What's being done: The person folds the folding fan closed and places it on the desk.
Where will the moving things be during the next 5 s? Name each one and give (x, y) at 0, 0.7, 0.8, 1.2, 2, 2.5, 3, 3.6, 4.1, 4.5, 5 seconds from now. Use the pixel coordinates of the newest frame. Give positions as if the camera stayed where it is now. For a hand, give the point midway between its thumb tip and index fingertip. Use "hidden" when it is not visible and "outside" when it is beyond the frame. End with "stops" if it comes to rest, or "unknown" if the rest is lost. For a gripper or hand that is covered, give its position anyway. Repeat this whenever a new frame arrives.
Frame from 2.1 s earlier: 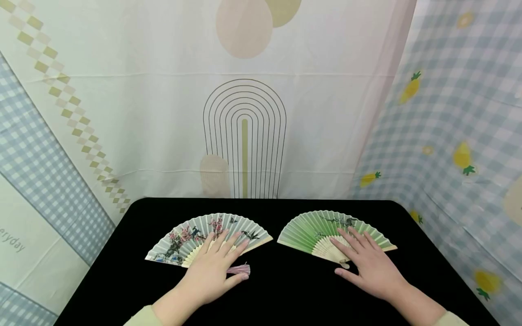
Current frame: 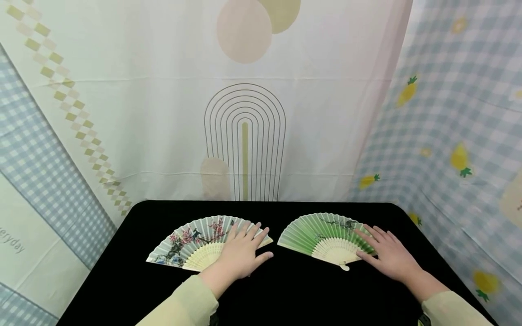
right hand: (357, 242) (366, 239) (367, 239) (372, 239) (376, 240) (376, 238) (375, 235) (376, 233) (378, 228) (381, 226) (387, 225)

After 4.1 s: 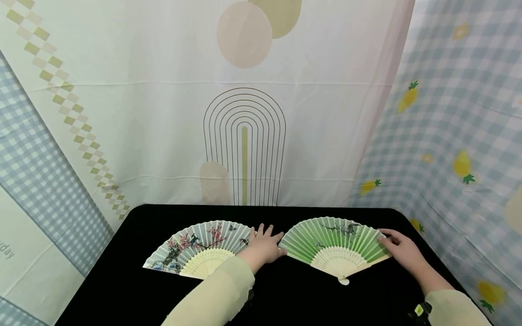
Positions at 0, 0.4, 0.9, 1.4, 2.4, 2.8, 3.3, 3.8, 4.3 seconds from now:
green folding fan: (335, 244) (336, 243) (336, 242) (338, 241) (340, 238) (341, 235) (340, 229) (336, 226) (333, 227)
right hand: (379, 235) (382, 233) (388, 232) (387, 229) (393, 226) (396, 226) (397, 225) (394, 222) (390, 224)

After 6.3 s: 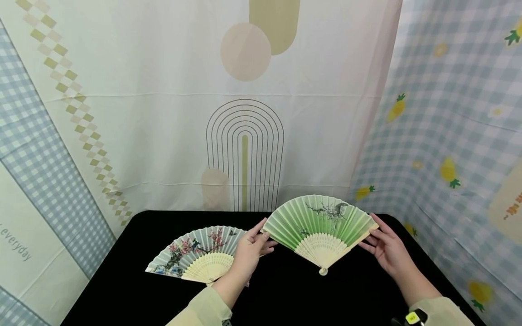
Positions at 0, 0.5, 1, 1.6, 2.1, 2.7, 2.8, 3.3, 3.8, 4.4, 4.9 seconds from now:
green folding fan: (321, 227) (319, 228) (317, 228) (316, 229) (314, 230) (313, 232) (313, 232) (312, 235) (309, 235) stops
right hand: (372, 221) (371, 220) (369, 221) (368, 221) (365, 221) (362, 220) (362, 220) (361, 222) (356, 221) (355, 219) (351, 219)

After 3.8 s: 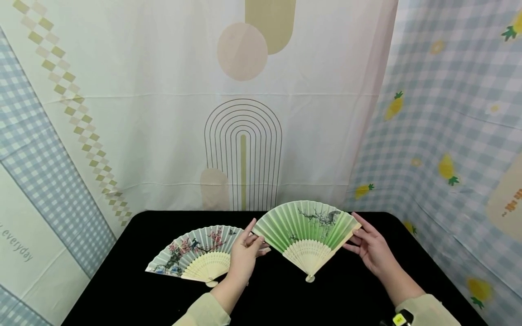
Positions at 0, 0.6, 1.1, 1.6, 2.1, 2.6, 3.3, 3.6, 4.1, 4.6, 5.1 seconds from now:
green folding fan: (308, 234) (306, 234) (305, 236) (304, 237) (303, 238) (304, 242) (303, 245) stops
right hand: (354, 220) (353, 218) (350, 217) (347, 217) (345, 217) (342, 219) (339, 222) (338, 222) (335, 221) stops

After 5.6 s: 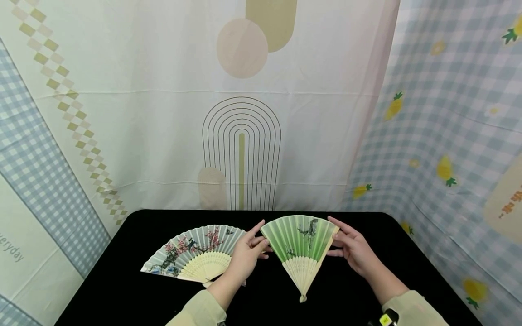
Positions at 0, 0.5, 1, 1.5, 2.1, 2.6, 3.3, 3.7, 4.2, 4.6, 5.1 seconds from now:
green folding fan: (300, 251) (299, 252) (297, 252) (297, 253) (297, 254) (297, 255) (297, 256) (296, 258) stops
right hand: (331, 224) (328, 224) (326, 224) (325, 224) (323, 224) (323, 225) (321, 226) (319, 227) (317, 229) stops

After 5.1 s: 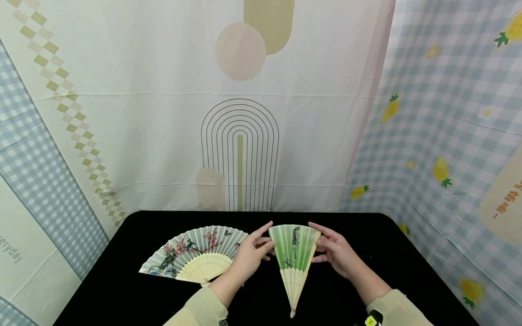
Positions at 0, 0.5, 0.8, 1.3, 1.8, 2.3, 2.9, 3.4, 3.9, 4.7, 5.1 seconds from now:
left hand: (275, 231) (276, 231) (277, 232) (277, 232) (278, 232) (279, 233) (280, 235) (282, 235) (282, 236) (285, 238) (286, 239)
right hand: (313, 230) (311, 231) (310, 231) (310, 231) (308, 232) (306, 232) (304, 234) (303, 235) (302, 236) stops

